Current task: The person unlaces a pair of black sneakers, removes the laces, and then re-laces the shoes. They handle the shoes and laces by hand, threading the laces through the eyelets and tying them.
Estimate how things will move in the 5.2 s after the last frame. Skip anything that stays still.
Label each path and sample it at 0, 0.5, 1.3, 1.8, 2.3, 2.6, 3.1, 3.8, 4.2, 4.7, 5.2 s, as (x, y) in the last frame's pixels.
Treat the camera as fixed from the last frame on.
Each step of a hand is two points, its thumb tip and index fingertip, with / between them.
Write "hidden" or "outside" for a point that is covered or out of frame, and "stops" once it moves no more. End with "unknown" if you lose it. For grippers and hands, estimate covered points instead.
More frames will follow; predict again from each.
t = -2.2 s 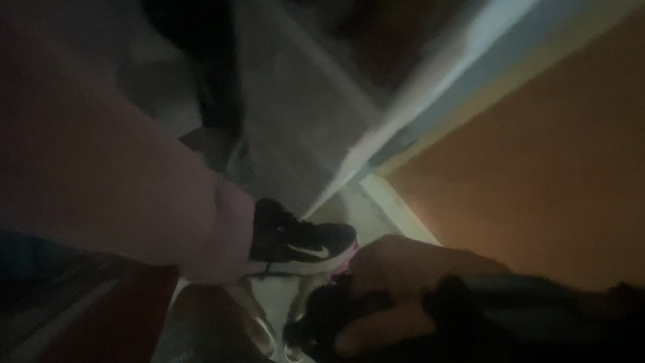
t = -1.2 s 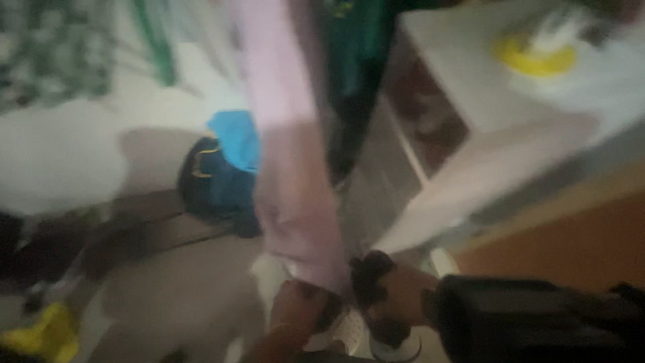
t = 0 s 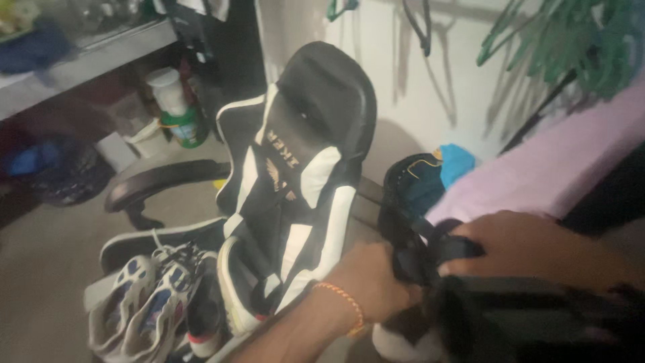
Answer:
black sneaker with white sole: (405, 292) (198, 312) (134, 249) (139, 263) (150, 233) stops
black sneaker with white sole: (459, 277) (242, 287) (164, 249) (191, 253) (222, 248) stops
left hand: (420, 297)/(394, 277) (133, 344)/(136, 311) (122, 288)/(108, 268) (127, 294)/(110, 271) (173, 299)/(157, 260) (270, 309)/(267, 262) (443, 338)/(454, 299) (528, 339)/(552, 318) (530, 327)/(554, 300) (538, 330)/(560, 309) (533, 329)/(544, 310)
right hand: (458, 274)/(466, 261) (222, 286)/(237, 286) (159, 268)/(172, 258) (200, 286)/(211, 259) (179, 281)/(192, 240) (276, 297)/(284, 256) (446, 333)/(469, 303) (525, 350)/(545, 346) (516, 360)/(530, 362) (494, 362)/outside outside

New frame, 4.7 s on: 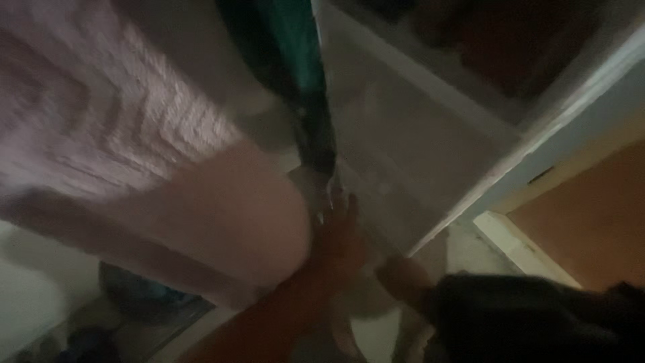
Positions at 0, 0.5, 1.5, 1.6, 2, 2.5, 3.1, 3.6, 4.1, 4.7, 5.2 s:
left hand: (359, 243)/(349, 205) (357, 245)/(346, 218) (352, 324)/(344, 312) (358, 329)/(348, 317) outside/(238, 355) outside unknown
right hand: (380, 271)/(387, 275) (391, 262)/(396, 258) (399, 277)/(393, 265) (388, 278)/(381, 264) (297, 330)/(276, 305) outside outside outside outside unknown

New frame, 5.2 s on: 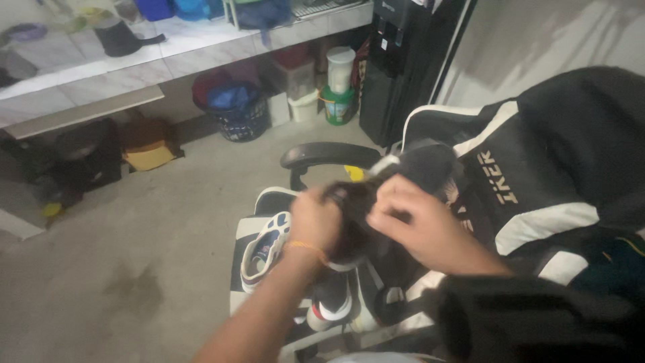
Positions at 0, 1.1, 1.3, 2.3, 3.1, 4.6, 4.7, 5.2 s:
black sneaker with white sole: (378, 202) (386, 239) (394, 231) (364, 207) (355, 207) (380, 227) (380, 223) (356, 237)
black shoelace: (373, 197) (375, 185) (389, 191) (382, 188) (364, 191) (414, 151) (417, 150) (359, 210)
left hand: (337, 196)/(340, 184) (344, 219)/(356, 204) (334, 213)/(346, 196) (319, 189)/(331, 174) (316, 188)/(329, 171) (327, 198)/(336, 188) (325, 199)/(336, 189) (313, 212)/(329, 196)
right hand: (379, 220)/(384, 221) (372, 157)/(378, 166) (387, 181)/(400, 176) (388, 181)/(397, 178) (385, 207)/(368, 184) (414, 105)/(417, 103) (416, 117)/(424, 109) (372, 234)/(371, 228)

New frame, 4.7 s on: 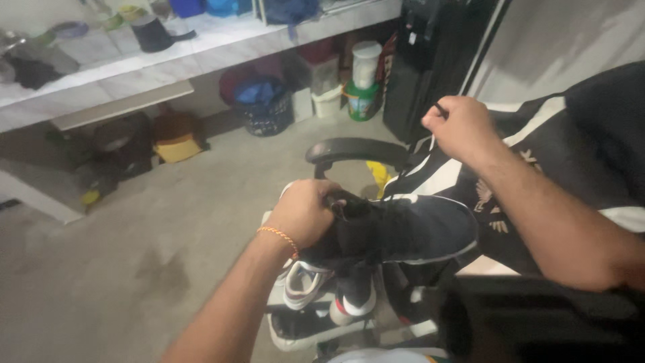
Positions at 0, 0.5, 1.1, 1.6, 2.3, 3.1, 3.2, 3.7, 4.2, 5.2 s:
black sneaker with white sole: (388, 230) (364, 244) (393, 244) (377, 227) (352, 220) (314, 176) (322, 179) (361, 206) (353, 205) (398, 222)
black shoelace: (423, 156) (367, 216) (393, 204) (376, 224) (441, 232) (356, 196) (342, 179) (386, 173) (371, 184) (423, 172)
left hand: (333, 205)/(343, 195) (320, 219)/(336, 203) (346, 226)/(352, 216) (338, 215)/(339, 201) (307, 210)/(307, 200) (267, 175)/(268, 162) (275, 175)/(276, 159) (321, 192)/(328, 183) (314, 187)/(323, 171) (347, 203)/(363, 191)
right hand: (423, 123)/(430, 115) (381, 241)/(379, 235) (388, 191)/(392, 190) (380, 233)/(378, 239) (491, 225)/(471, 245) (487, 242)/(505, 260) (443, 215)/(445, 216) (382, 154)/(388, 158) (380, 215)/(372, 209) (444, 108)/(450, 108)

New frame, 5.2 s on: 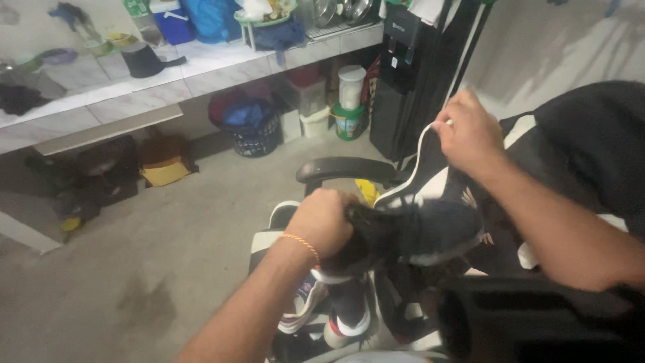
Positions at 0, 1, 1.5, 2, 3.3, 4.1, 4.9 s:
black sneaker with white sole: (395, 237) (388, 227) (371, 224) (350, 207) (408, 215) (368, 235) (350, 217)
black shoelace: (418, 187) (408, 183) (377, 201) (380, 203) (343, 210) (365, 212) (363, 216)
left hand: (344, 219)/(360, 207) (338, 207)/(345, 193) (338, 204)/(341, 194) (305, 191)/(303, 179) (297, 199)/(290, 192) (341, 213)/(338, 211) (322, 204)/(323, 201)
right hand: (436, 125)/(442, 125) (401, 157)/(406, 141) (381, 212)/(382, 213) (393, 191)/(405, 204) (429, 221)/(427, 225) (361, 218)/(367, 213) (373, 219)/(377, 219)

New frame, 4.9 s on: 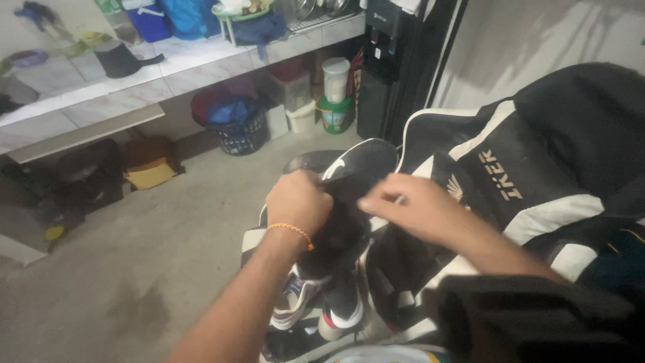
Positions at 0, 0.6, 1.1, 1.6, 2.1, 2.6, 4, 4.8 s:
black sneaker with white sole: (346, 207) (323, 202) (338, 205) (352, 214) (345, 215) (367, 233) (419, 257) (419, 251)
black shoelace: (358, 205) (379, 216) (349, 188) (365, 186) (359, 190) (360, 195) (429, 171) (405, 184)
left hand: (317, 193)/(319, 190) (295, 189)/(297, 188) (312, 189)/(312, 188) (330, 207)/(335, 201) (323, 191)/(327, 191) (349, 207)/(351, 204) (377, 238)/(389, 228) (383, 233)/(393, 222)
right hand: (367, 207)/(372, 208) (429, 261)/(442, 255) (352, 190)/(368, 185) (371, 178)/(376, 182) (378, 198)/(361, 192) (378, 219)/(372, 216) (429, 88)/(432, 94) (395, 140)/(397, 136)

